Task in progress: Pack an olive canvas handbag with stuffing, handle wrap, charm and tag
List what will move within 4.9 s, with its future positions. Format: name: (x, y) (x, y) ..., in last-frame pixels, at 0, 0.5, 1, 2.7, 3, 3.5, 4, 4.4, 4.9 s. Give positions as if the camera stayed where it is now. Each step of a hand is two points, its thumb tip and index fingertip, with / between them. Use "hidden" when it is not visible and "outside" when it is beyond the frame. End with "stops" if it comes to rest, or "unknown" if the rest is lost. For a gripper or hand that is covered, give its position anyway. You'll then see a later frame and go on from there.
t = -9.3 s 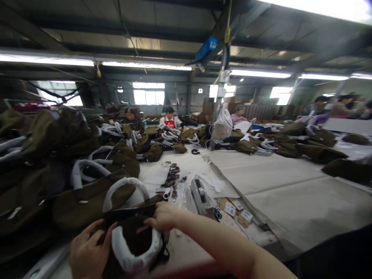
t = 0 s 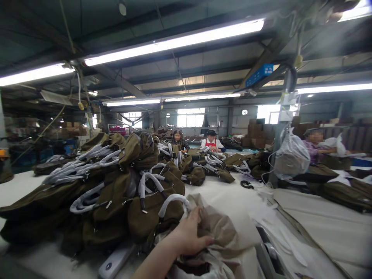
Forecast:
olive canvas handbag with wrapped handles: (183, 260) (183, 260) hidden (176, 245) (185, 251) (183, 257) (179, 260) (179, 262) (174, 262)
beige stuffing paper sheet: (218, 236) (223, 235) (184, 258) (199, 241) (197, 243) (191, 235) (179, 236) (183, 240) (174, 244)
left hand: (210, 241)/(199, 208) (218, 253)/(217, 238) unknown

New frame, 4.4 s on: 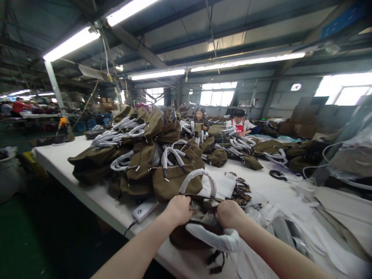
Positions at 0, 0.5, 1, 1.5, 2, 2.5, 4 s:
olive canvas handbag with wrapped handles: (199, 229) (196, 228) (196, 226) (197, 228) (197, 242) (194, 245) (199, 239)
beige stuffing paper sheet: (203, 212) (195, 213) (195, 209) (200, 210) (206, 212) (179, 225) (206, 219)
leopard-print bag charm: (217, 263) (216, 260) (216, 256) (221, 258) (227, 270) hidden hidden
left hand: (194, 211)/(189, 206) (192, 212)/(189, 208) (177, 234)/(189, 212) (184, 218)/(182, 214) (187, 227)/(178, 223) (158, 233)/(162, 217) (165, 189)/(171, 190)
right hand: (216, 211)/(220, 218) (203, 215)/(202, 213) (215, 211)/(206, 207) (219, 217)/(221, 219) (221, 224)/(225, 227) (198, 233)/(189, 234) (242, 211)/(244, 214)

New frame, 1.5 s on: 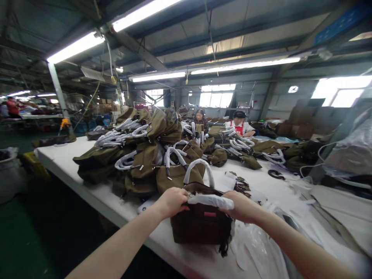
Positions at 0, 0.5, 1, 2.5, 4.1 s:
olive canvas handbag with wrapped handles: (202, 221) (202, 233) (200, 234) (204, 228) (206, 236)
beige stuffing paper sheet: (204, 204) (209, 205) (187, 216) (210, 211) hidden
leopard-print bag charm: (224, 246) (230, 256) hidden hidden hidden
left hand: (189, 212)/(187, 208) (192, 219)/(183, 217) (166, 225)/(168, 211) (173, 184)/(177, 186) (233, 218)/(226, 221)
right hand: (222, 210)/(223, 213) (224, 217)/(227, 220) (204, 222)/(195, 224) (242, 205)/(245, 208) (235, 212)/(236, 227)

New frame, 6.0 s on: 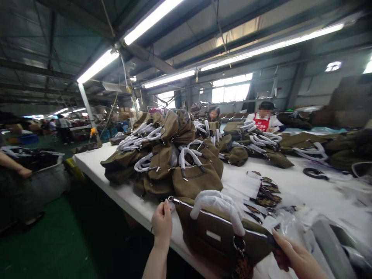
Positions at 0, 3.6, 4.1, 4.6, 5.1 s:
olive canvas handbag with wrapped handles: (218, 236) (227, 235) stops
leopard-print bag charm: (242, 267) (253, 268) (252, 269) (255, 267) (251, 264)
left hand: (168, 201)/(170, 210) (240, 278)/outside (241, 270)/(249, 262) (249, 269)/(249, 261) (242, 263)/(244, 261)
right hand: (271, 230)/(275, 255) outside (257, 270)/outside (261, 271)/outside (259, 271)/outside

